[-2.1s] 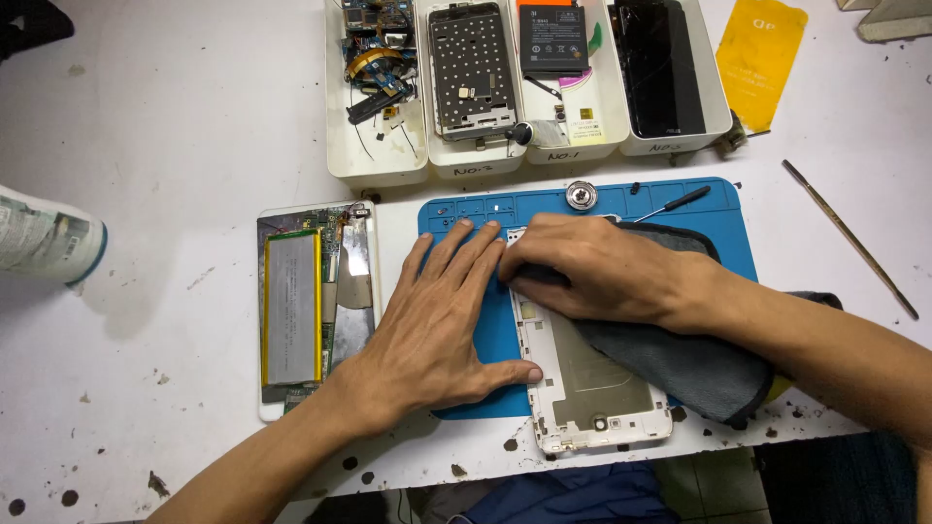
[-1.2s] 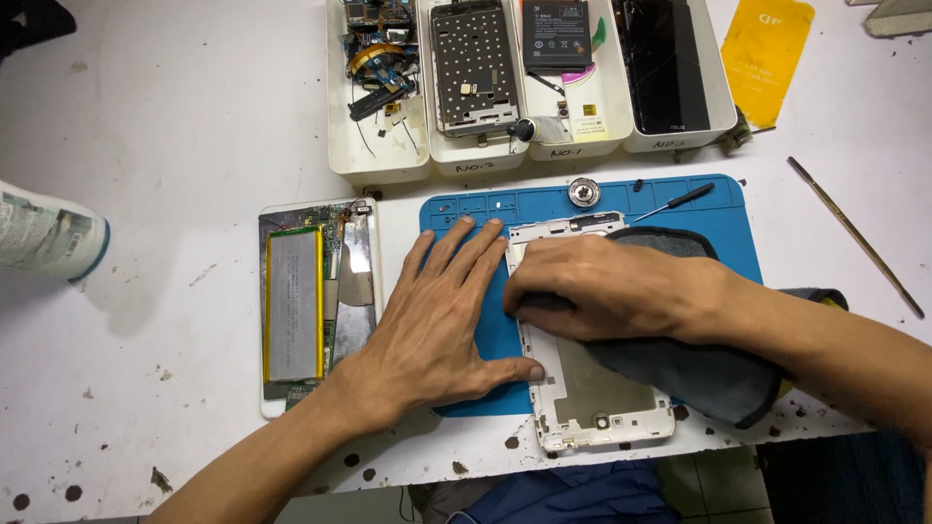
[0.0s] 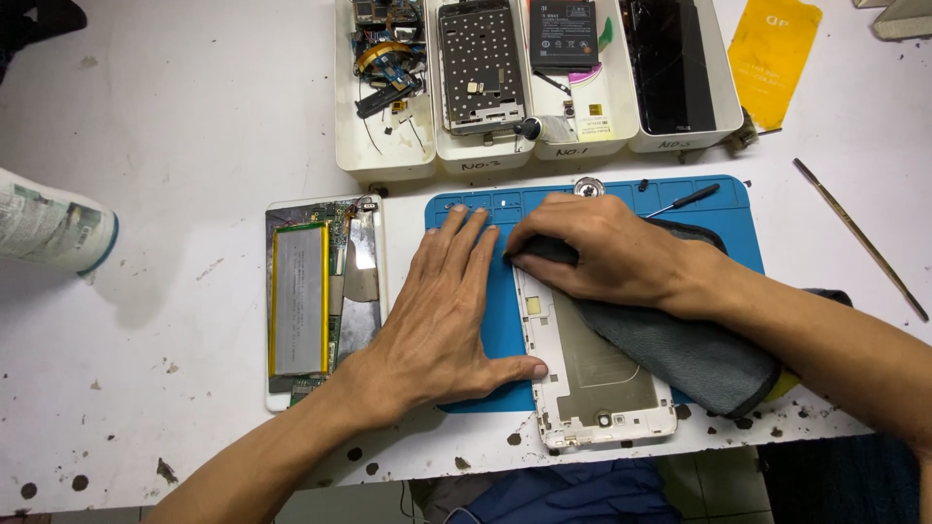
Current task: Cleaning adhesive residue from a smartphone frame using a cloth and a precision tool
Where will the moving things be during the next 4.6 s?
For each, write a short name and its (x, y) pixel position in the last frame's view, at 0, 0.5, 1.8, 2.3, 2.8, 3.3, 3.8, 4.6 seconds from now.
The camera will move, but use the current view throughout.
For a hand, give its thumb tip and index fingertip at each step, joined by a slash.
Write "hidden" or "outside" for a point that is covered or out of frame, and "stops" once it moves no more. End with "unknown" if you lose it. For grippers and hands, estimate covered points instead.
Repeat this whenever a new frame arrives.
gray and yellow microfiber cloth: (690, 344) (687, 337) (681, 334) (694, 357) (684, 340) (683, 338) (695, 378) (690, 358)
left hand: (544, 374)/(495, 226) (567, 473)/(549, 381) (615, 453)/(571, 382) stops
right hand: (517, 265)/(509, 252) (528, 273)/(514, 257) (522, 260)/(507, 246) (543, 327)/(523, 331) (521, 267)/(503, 255) (515, 255)/(504, 243) (534, 345)/(527, 343) (533, 280)/(521, 265)

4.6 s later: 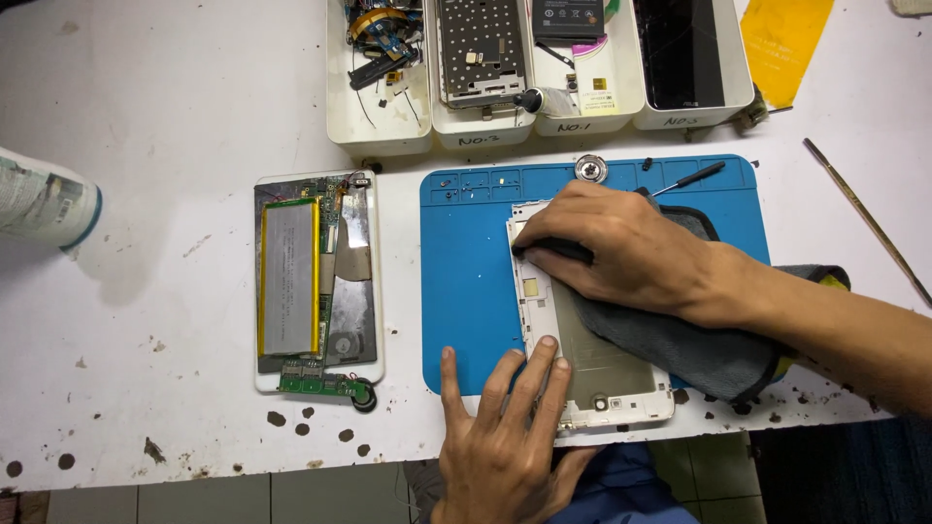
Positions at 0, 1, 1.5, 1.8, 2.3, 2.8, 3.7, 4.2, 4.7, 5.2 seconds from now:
gray and yellow microfiber cloth: (687, 341) (693, 343) (694, 336) (701, 352) (705, 355) (736, 326) (701, 359) (702, 362) (700, 345) (702, 356)
left hand: (608, 442)/(565, 364) (608, 438)/(565, 363) (608, 443)/(566, 364) (611, 443)/(567, 363) (609, 440)/(566, 363) (597, 466)/(569, 393) (587, 424)/(552, 367) stops
right hand: (528, 260)/(516, 244) (541, 305)/(517, 294) (538, 284)/(519, 274) (552, 294)/(532, 291) (555, 305)/(541, 304) (656, 268)/(624, 241) (539, 290)/(525, 282) (553, 311)/(563, 318) (533, 288)/(520, 273) (548, 294)/(529, 274)

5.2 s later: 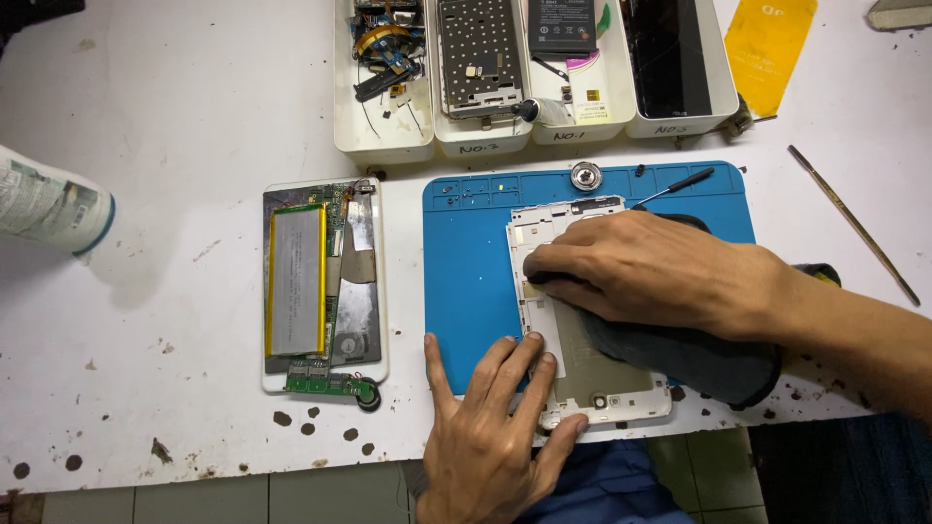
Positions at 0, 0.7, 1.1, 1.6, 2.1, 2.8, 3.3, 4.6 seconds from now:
right hand: (546, 292)/(528, 274) (551, 292)/(543, 295) (549, 297)/(547, 307) (535, 306)/(576, 316) (549, 296)/(575, 302) (538, 286)/(527, 281) (533, 277)/(528, 265) (554, 281)/(530, 275)

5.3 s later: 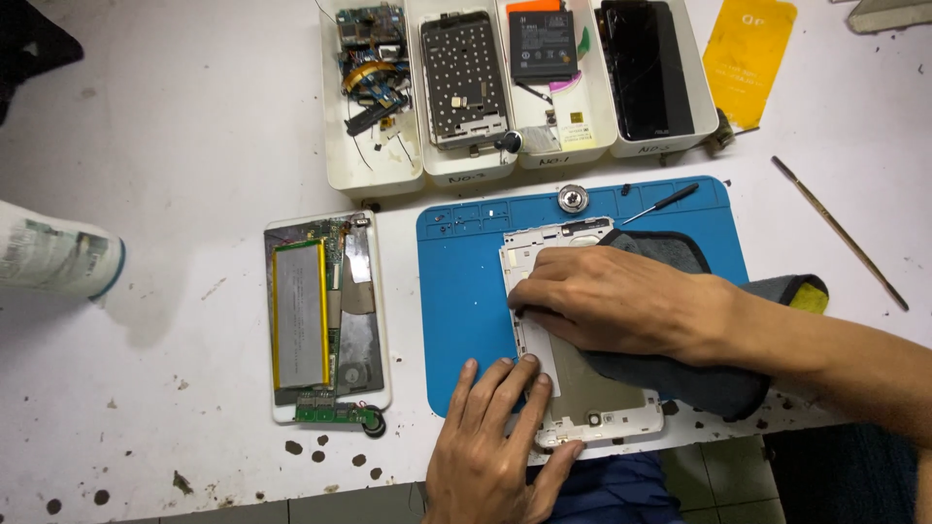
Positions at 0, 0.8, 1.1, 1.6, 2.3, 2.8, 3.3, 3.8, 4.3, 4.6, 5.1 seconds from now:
gray and yellow microfiber cloth: (689, 374) (696, 373) (693, 375) (689, 375) (691, 377) (696, 374) (699, 380) (674, 324) (697, 324) (687, 325) (687, 328)
thin metal scraping tool: (840, 233) (840, 233) (840, 233) (840, 233) (840, 233) (840, 233) (840, 233) (840, 233) (842, 244) (851, 234) (824, 338)
left hand: (583, 441)/(548, 380) (587, 437)/(547, 376) (587, 438)/(546, 382) (590, 435)/(548, 380) (586, 439)/(549, 379) (584, 440)/(548, 378) (586, 441)/(550, 381) (543, 430)/(529, 377) (539, 329)/(543, 309) (536, 339)/(527, 320) (539, 330)/(540, 304)
right hand: (535, 316)/(513, 306) (535, 320)/(527, 314) (528, 312)/(522, 304) (528, 320)/(519, 311) (522, 311)/(522, 303) (516, 303)/(514, 291) (519, 312)/(519, 302) (666, 240)/(635, 189) (836, 256)/(843, 249) (857, 238)/(852, 234) (775, 395)/(794, 329)

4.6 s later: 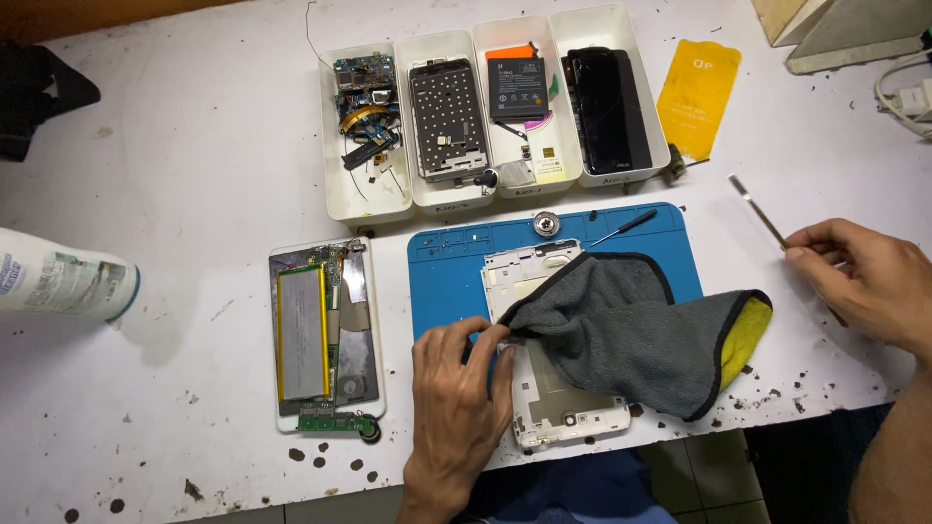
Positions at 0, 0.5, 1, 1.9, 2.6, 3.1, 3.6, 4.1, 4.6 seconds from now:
gray and yellow microfiber cloth: (636, 333) (636, 336) (618, 341) (616, 313) (627, 314) stops
thin metal scraping tool: (788, 250) (742, 342) (618, 303) (612, 330) (586, 367) (593, 355) stops
left hand: (510, 348)/(502, 332) (513, 340)/(513, 317) (502, 333)/(504, 320) (515, 347)/(496, 294) (520, 367)/(504, 327) stops
right hand: (794, 254)/(791, 249) (708, 392)/(722, 335) (606, 306)/(577, 311) (576, 331)/(552, 322) (561, 373)/(542, 344) (575, 363)/(553, 343) stops

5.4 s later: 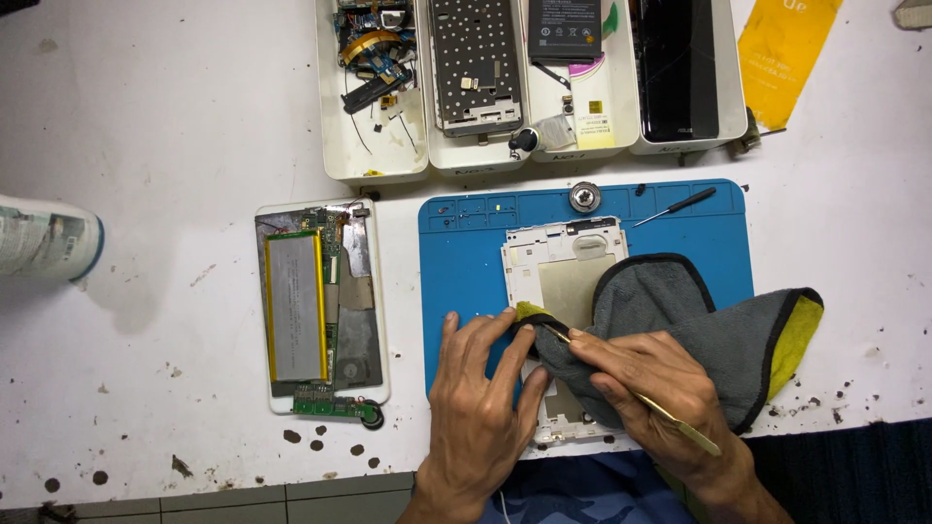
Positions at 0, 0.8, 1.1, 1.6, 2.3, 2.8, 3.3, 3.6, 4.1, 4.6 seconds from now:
thin metal scraping tool: (633, 390) (632, 394) (637, 395) (644, 379) (655, 345) (659, 346) (645, 370) (653, 380) (653, 372) (652, 362)
left hand: (542, 368)/(528, 328) (541, 366)/(531, 330) (540, 368)/(531, 332) (539, 365)/(525, 321) (585, 401)/(558, 345) (548, 403)/(510, 338) stops
right hand: (596, 380)/(575, 341) (594, 384)/(575, 344) (599, 380)/(580, 350) (605, 371)/(579, 341) (652, 343)/(609, 325) (635, 341)/(611, 329) (630, 365)/(592, 344) (626, 350)/(591, 341) (631, 340)/(589, 335) (627, 338)/(587, 334)

